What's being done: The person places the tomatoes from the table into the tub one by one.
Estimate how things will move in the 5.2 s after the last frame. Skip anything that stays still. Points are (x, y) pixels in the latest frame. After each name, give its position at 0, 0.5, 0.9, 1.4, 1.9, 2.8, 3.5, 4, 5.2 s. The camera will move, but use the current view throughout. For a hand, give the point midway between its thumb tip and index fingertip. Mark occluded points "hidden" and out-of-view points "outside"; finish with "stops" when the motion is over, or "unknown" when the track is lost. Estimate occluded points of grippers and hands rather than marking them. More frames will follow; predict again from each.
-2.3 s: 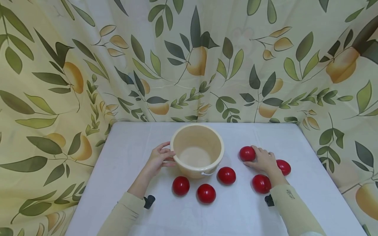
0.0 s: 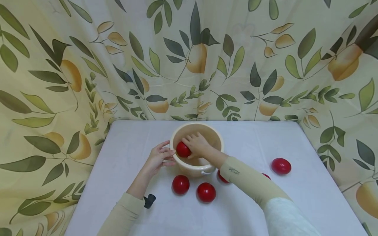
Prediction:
red tomato: (281, 166) (281, 166) (281, 166) (281, 166) (281, 166) (281, 166) (279, 164) (261, 143) (189, 141)
right hand: (192, 149) (193, 150) (194, 149) (192, 140) (253, 132) (287, 168) (284, 166) (269, 144) (195, 140)

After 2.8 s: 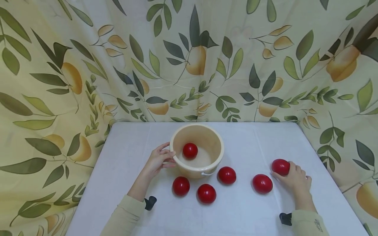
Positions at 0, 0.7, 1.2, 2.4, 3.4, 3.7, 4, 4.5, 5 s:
red tomato: (281, 167) (279, 165) (261, 144) (188, 142) (184, 157) (185, 159) stops
right hand: (287, 169) (284, 167) (268, 145) (195, 142) (191, 158) (192, 160) (193, 161) (190, 150) (217, 139)

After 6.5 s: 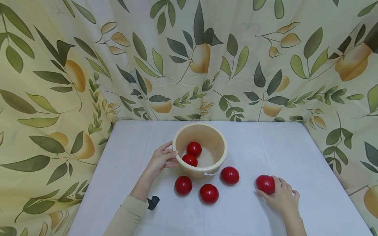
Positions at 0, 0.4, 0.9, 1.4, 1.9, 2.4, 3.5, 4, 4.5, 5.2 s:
red tomato: (265, 184) (265, 184) (261, 163) (238, 139) (210, 141) (199, 151) (203, 158) (207, 161) stops
right hand: (271, 186) (270, 186) (267, 164) (244, 141) (216, 141) (205, 152) (211, 157) (204, 145) (232, 138) (237, 176)

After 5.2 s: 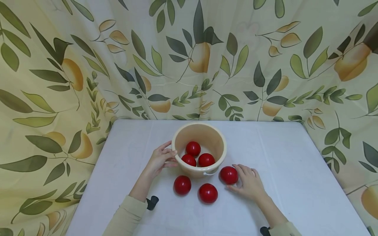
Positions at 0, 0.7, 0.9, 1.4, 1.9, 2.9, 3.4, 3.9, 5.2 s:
red tomato: (229, 175) (228, 174) (230, 172) (242, 145) (216, 132) (187, 144) stops
right hand: (236, 176) (235, 176) (237, 173) (249, 147) (223, 133) (194, 145) (192, 147) (191, 143) (225, 174)

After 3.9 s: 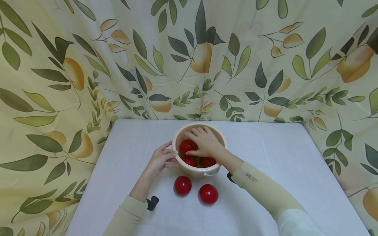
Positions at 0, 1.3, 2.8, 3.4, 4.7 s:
red tomato: (208, 194) (208, 194) (215, 192) (232, 176) (197, 159)
right hand: (192, 144) (226, 175) (220, 192) (237, 176) (203, 160)

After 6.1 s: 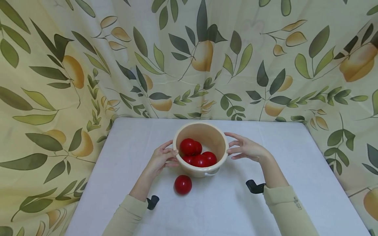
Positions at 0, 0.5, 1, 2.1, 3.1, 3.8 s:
red tomato: (182, 185) (182, 185) (182, 185) (180, 186) (199, 142) (207, 144)
left hand: (183, 146) (183, 146) (187, 176) (190, 185) (207, 143) (214, 144)

